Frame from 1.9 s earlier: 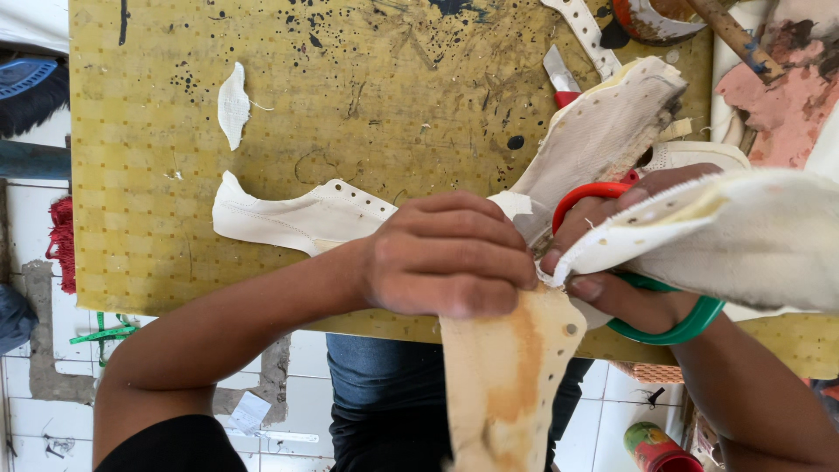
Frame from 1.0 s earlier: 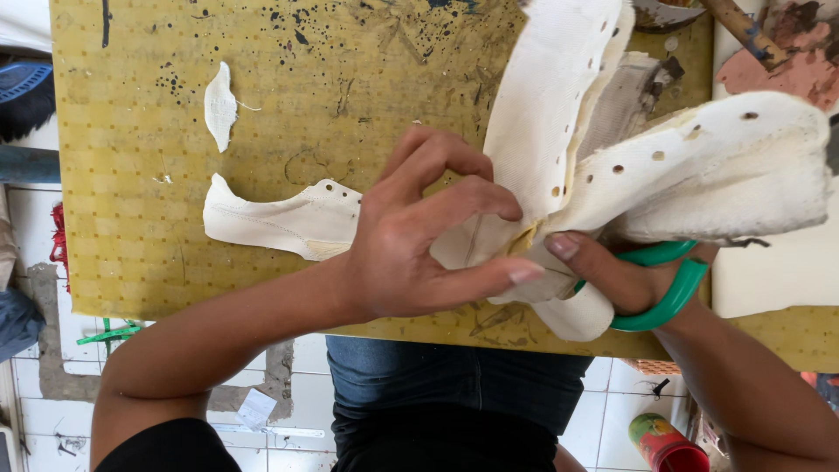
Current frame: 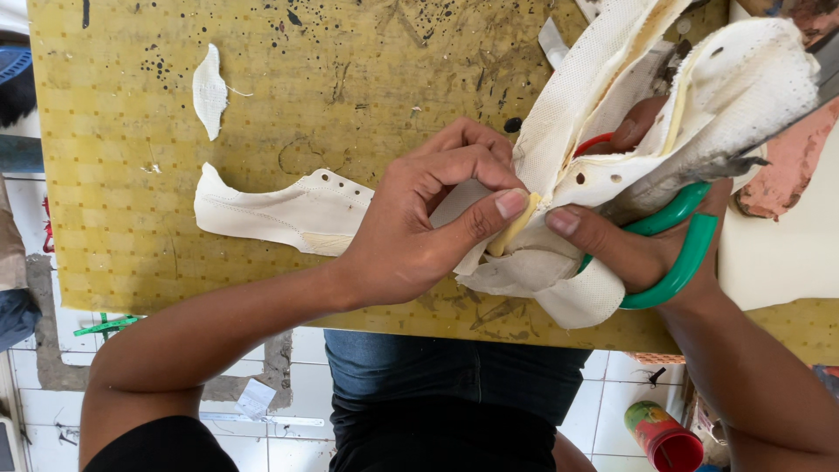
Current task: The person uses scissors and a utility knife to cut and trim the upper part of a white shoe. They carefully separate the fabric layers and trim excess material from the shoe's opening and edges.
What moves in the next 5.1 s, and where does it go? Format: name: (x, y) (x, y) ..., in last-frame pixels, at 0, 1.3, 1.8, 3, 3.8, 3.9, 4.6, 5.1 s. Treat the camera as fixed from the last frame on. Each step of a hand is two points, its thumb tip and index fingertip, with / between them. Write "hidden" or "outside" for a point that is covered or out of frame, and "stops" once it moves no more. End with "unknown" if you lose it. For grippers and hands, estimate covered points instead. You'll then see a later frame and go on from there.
white shoe upper with stained lining: (610, 157) (588, 156) (595, 151) (603, 154) (600, 157) (598, 151) (601, 157) (607, 158)
scissors with red and green handles: (695, 197) (684, 155) (690, 163) (691, 166) (688, 199) (685, 186) (681, 166) (686, 157)
left hand: (521, 200)/(517, 209) (519, 190)/(510, 203) (521, 196)/(514, 177) (517, 200)/(528, 192) (519, 202)/(516, 194) (509, 197)/(510, 196) (492, 189)/(494, 211) (487, 193)/(498, 205)
right hand: (558, 213)/(619, 143) (546, 201)/(570, 158) (550, 206)/(577, 145) (552, 192)/(628, 119) (547, 207)/(638, 145) (543, 206)/(581, 176) (548, 202)/(577, 142) (548, 206)/(575, 135)

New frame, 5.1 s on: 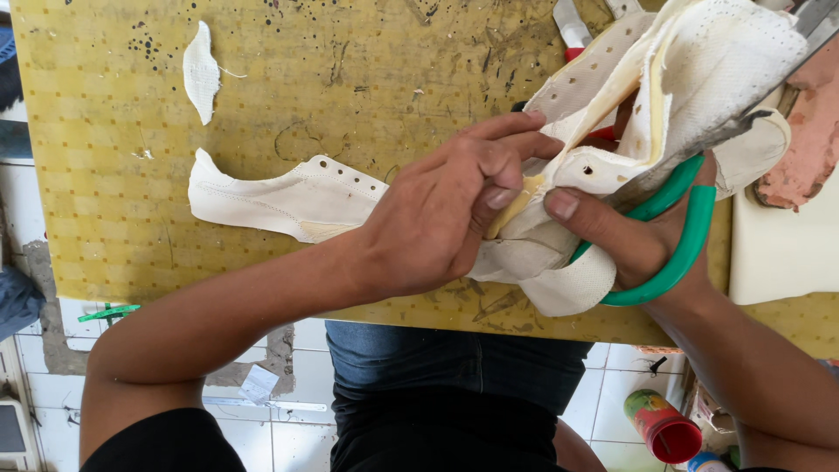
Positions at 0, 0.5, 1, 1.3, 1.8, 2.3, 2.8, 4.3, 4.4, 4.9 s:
white shoe upper with stained lining: (623, 144) (625, 143) (576, 153) (536, 125) (563, 115) (574, 123) (569, 128) (535, 164) (536, 173) (534, 173)
scissors with red and green handles: (708, 144) (767, 158) outside (739, 162) (760, 131) (734, 115) (684, 116) (639, 128) (639, 121) (634, 127)
left hand: (493, 182)/(504, 194) (498, 156)/(506, 58) (515, 211)/(495, 141) (477, 172)/(428, 72) (548, 223)/(482, 159) (543, 216)/(523, 205) (534, 196)/(523, 206) (536, 190)/(484, 203) (529, 180)/(480, 195) (518, 217)/(489, 214)
right hand: (557, 196)/(587, 120) (610, 177)/(657, 90) outside/(710, 62) (596, 215)/(682, 104) (594, 145)/(700, 96) (580, 147)/(671, 90) (554, 179)/(644, 89) (544, 176)/(658, 56) (548, 168)/(649, 58) (548, 174)/(651, 75)

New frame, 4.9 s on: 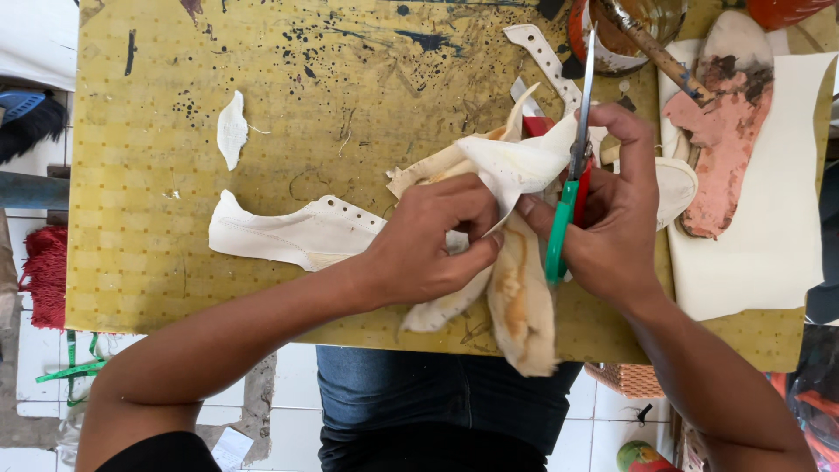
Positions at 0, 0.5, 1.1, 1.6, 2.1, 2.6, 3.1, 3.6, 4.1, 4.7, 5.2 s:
white shoe upper with stained lining: (505, 203) (509, 199) (509, 197) (517, 203) (517, 204) (512, 214) (522, 210) (508, 206) (503, 199) (416, 209) (452, 213)
scissors with red and green handles: (574, 168) (594, 167) (608, 189) (631, 174) (631, 176) (603, 220) (635, 199) (579, 202) (571, 179) (600, 219) (517, 253)
left hand: (495, 238)/(472, 235) (498, 216)/(487, 227) (505, 224)/(495, 232) (503, 234)/(486, 245) (505, 222)/(485, 244) (500, 227)/(468, 252) (505, 248)/(471, 261) (501, 226)/(495, 233) (497, 210)/(508, 200) (369, 222)/(351, 242) (436, 243)/(426, 264)
right hand: (516, 204)/(581, 133) (524, 204)/(569, 138) (543, 234)/(579, 161) (537, 204)/(573, 139) (537, 209)/(576, 139) (522, 233)/(579, 170) (538, 227)/(593, 152) (516, 237)/(566, 141) (533, 218)/(559, 115) (558, 249)/(571, 202) (500, 269)/(536, 242)

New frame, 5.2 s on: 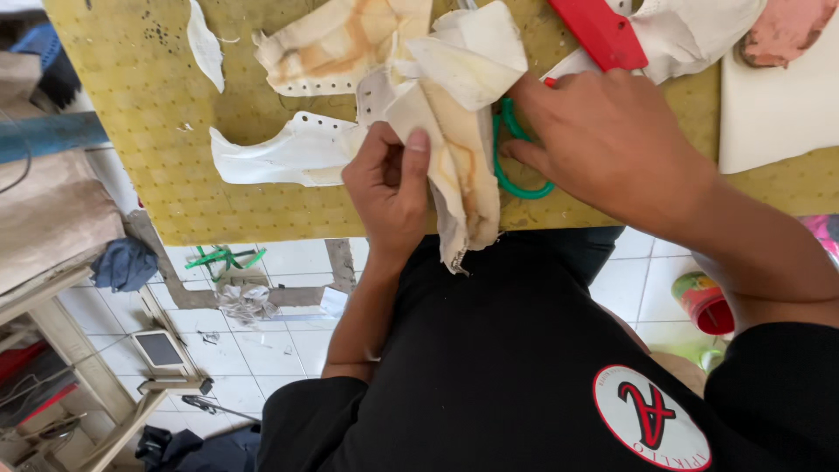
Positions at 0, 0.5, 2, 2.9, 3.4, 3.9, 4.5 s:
white shoe upper with stained lining: (433, 98) (439, 90) (421, 114) (431, 114) (436, 113) stops
scissors with red and green handles: (511, 131) (517, 63) stops
red utility knife: (599, 29) hidden (503, 218) (493, 225) (508, 222) (508, 224) (518, 224)
left hand: (419, 136)/(414, 159) (432, 132)/(400, 102) (420, 153)/(422, 126) (422, 152)/(422, 130) (424, 152)/(431, 130) (429, 155)/(433, 133) (428, 159)/(427, 172)

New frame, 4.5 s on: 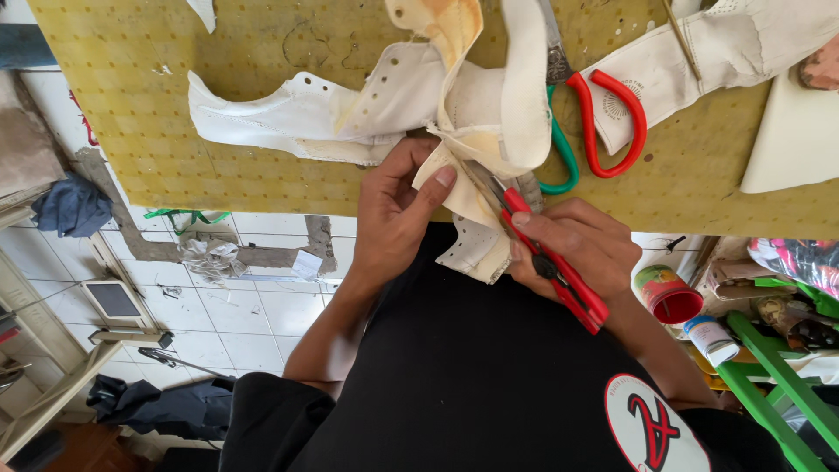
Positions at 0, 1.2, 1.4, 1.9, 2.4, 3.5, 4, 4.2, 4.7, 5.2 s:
white shoe upper with stained lining: (465, 121) (478, 131) (481, 131) (483, 131) (488, 133) (490, 134) (495, 139) (496, 136) (498, 133) (497, 124)
red utility knife: (540, 246) (539, 257) (542, 263) (549, 260) (551, 258) (554, 260) (564, 269) (567, 267) (564, 270) (558, 262)
left hand: (449, 165)/(445, 177) (456, 167)/(446, 190) (459, 167)/(451, 188) (483, 189)/(470, 185) (470, 185)/(468, 183) (473, 182)/(472, 185) (475, 183)/(475, 188) (472, 181)/(473, 185) (477, 175)/(478, 184) (471, 170)/(473, 179)
right hand: (512, 238)/(509, 215) (512, 246)/(506, 231) (516, 250)/(509, 239) (524, 255)/(520, 238) (523, 250)/(524, 236) (527, 251)/(528, 237) (536, 267)/(537, 247) (536, 263)/(544, 244) (536, 270)/(534, 251) (530, 257)/(532, 244)

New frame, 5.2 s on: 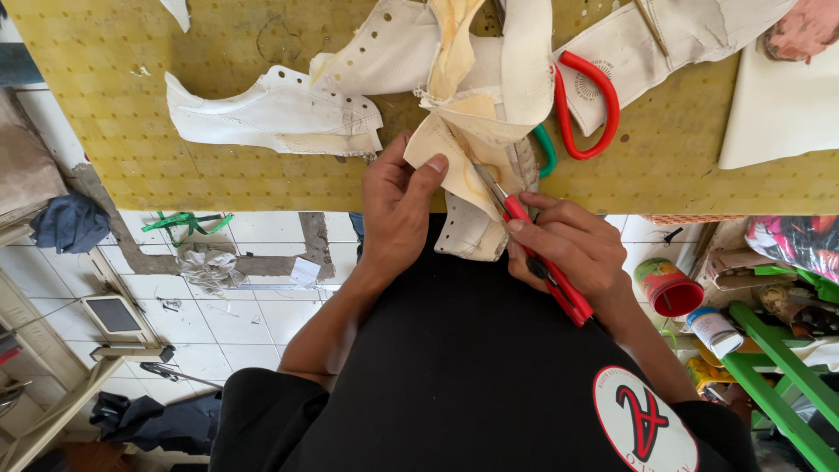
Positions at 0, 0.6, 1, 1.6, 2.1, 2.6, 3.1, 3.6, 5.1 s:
white shoe upper with stained lining: (465, 108) (466, 105) (467, 106) (470, 105) (469, 105) (472, 105) (471, 104) (492, 97) (481, 115)
red utility knife: (532, 243) (541, 238) (531, 241) (531, 250) (530, 248) (530, 263) (540, 271) (555, 244) (542, 238)
left hand: (442, 154)/(446, 165) (456, 168)/(453, 162) (455, 161)/(457, 154) (450, 163)/(454, 156) (449, 166)/(454, 162) (452, 163)/(451, 155) (466, 182)/(463, 180) (490, 171)/(485, 167) (453, 184)/(499, 132)
right hand: (506, 240)/(506, 225) (510, 235)/(515, 215) (502, 237)/(506, 221) (505, 242)/(503, 230) (505, 242)/(506, 230) (502, 248)/(499, 240) (517, 262)/(517, 248) (525, 248)/(537, 233) (522, 229)/(514, 226)

